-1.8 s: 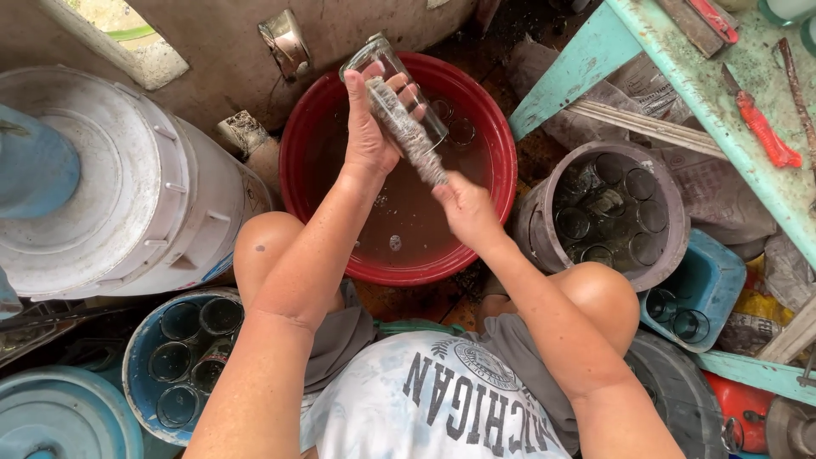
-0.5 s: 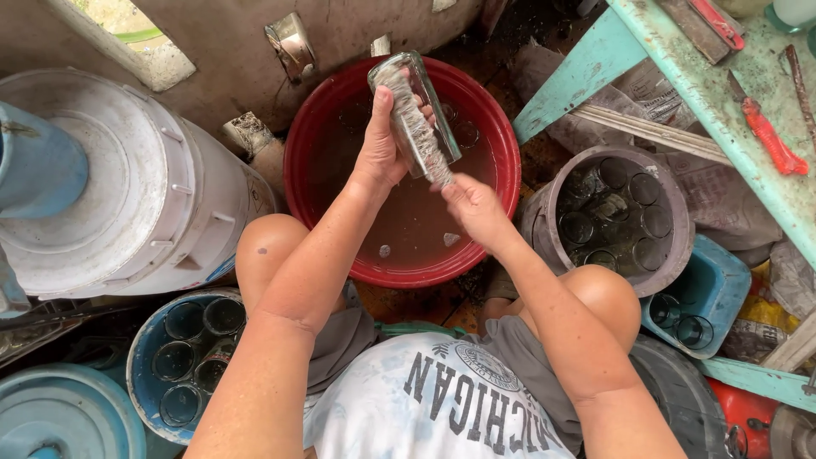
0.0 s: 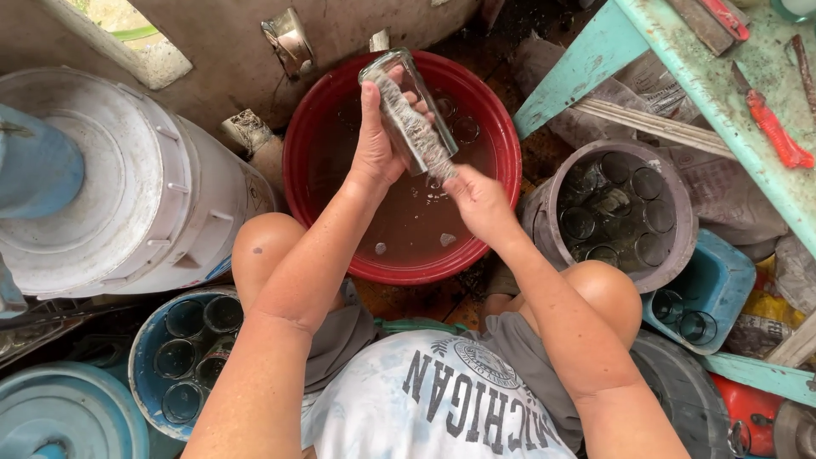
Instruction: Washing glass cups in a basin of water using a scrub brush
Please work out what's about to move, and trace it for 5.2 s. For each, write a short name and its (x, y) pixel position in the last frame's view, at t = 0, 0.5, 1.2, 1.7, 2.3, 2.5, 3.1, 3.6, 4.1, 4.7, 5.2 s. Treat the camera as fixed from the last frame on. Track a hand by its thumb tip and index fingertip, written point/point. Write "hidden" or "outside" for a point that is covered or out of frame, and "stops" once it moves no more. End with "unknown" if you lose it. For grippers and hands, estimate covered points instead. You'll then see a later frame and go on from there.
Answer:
clear drinking glass: (408, 111) (404, 114) (405, 111) (365, 108) (378, 136) (375, 139) (404, 155) (414, 171) (384, 189) (381, 209) (404, 151)
cloth-wrapped scrub brush: (416, 129) (408, 131) (412, 130) (546, 169) (570, 198) stops
left hand: (369, 84)/(401, 70) (347, 84)/(393, 80) (344, 88)/(388, 86) (322, 88)/(347, 81) (343, 114)/(362, 109) (342, 115)/(361, 108) (389, 140)/(393, 113) (423, 166)/(401, 136) (401, 186)/(368, 171) (395, 201)/(366, 200) (413, 144)/(371, 128)
right hand: (445, 179)/(439, 171) (445, 183)/(438, 177) (448, 179)/(453, 171) (588, 205)/(604, 225) (577, 245)/(588, 227) (575, 243)/(605, 219) (508, 201)/(504, 173) (489, 201)/(492, 186) (473, 226)/(480, 210) (463, 243)/(469, 226) (452, 207)/(459, 190)

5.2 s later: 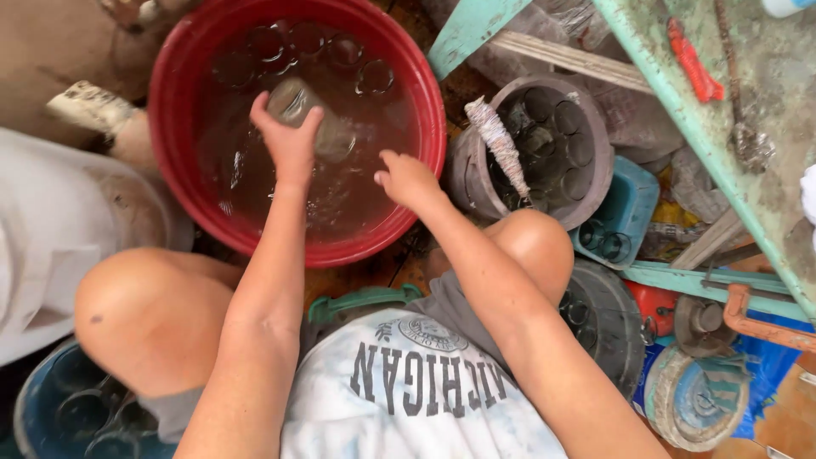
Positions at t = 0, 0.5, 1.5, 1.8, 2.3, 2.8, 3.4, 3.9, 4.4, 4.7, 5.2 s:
clear drinking glass: (310, 119) (310, 77) (365, 102) (382, 123) (386, 120) (384, 126) (382, 118) (377, 115) (381, 129) (383, 134) (415, 94)
left hand: (319, 109)/(262, 94) (327, 87)/(263, 24) (371, 137)/(342, 40) (366, 145)/(376, 70) (378, 164)/(384, 84) (384, 178)/(376, 82) (351, 98)/(342, 63) (326, 73)/(296, 34) (391, 158)/(373, 109) (360, 119)/(367, 103) (316, 81)/(318, 81)
right hand: (379, 175)/(383, 154) (339, 142)/(332, 145) (412, 115)/(396, 74) (361, 151)/(399, 75) (391, 140)/(408, 77) (389, 144)/(406, 83) (385, 154)/(408, 84) (390, 148)/(415, 82) (374, 154)/(403, 90) (386, 159)/(402, 93) (440, 118)/(472, 64)

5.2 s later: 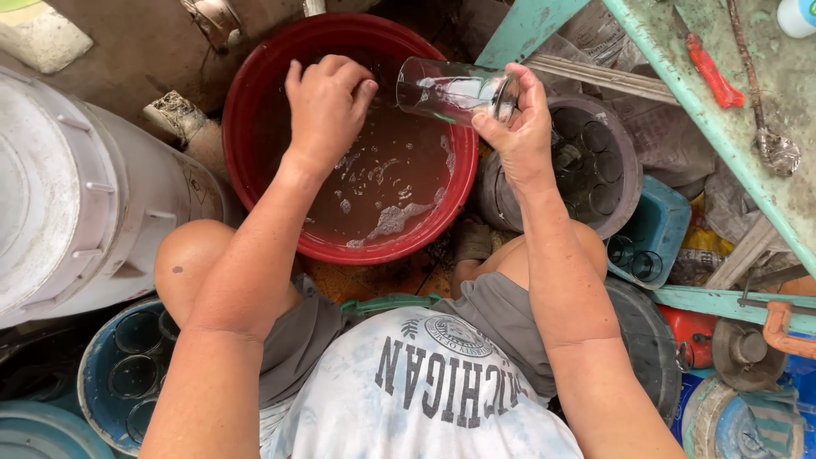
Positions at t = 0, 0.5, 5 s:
clear drinking glass: (455, 93) (446, 128) (672, 392)
left hand: (372, 82)/(373, 83) (407, 140)/(403, 78) unknown
right hand: (476, 114)/(506, 68) (449, 160)/(477, 105) (706, 455)/outside

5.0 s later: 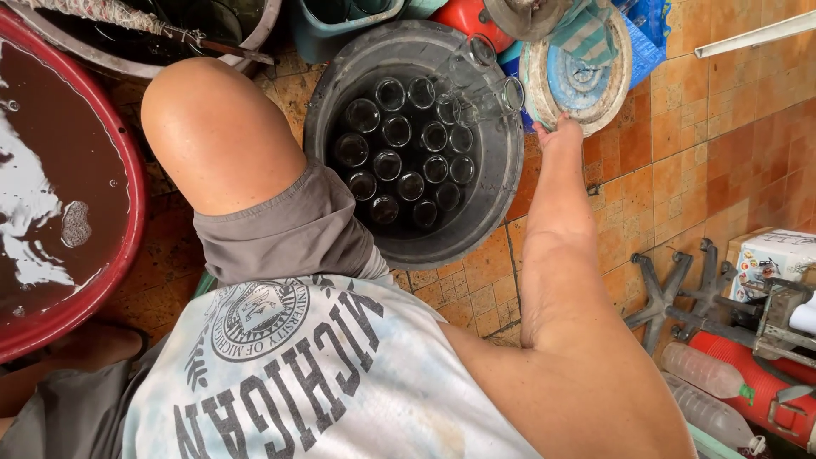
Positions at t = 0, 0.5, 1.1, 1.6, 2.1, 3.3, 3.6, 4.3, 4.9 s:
right hand: (570, 115)/(568, 126) (562, 123)/(554, 136) (467, 86)/(447, 103) outside outside outside outside outside outside

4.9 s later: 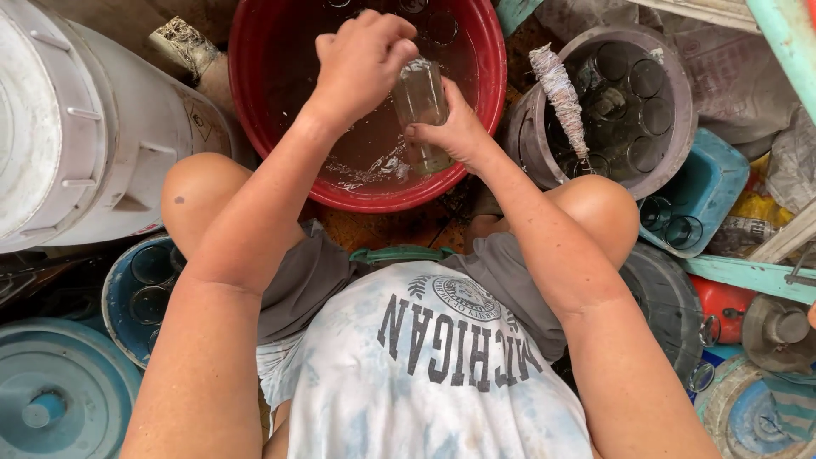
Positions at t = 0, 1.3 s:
clear drinking glass: (423, 115) (408, 59)
right hand: (407, 129)/(425, 78) (419, 112)/(443, 45)

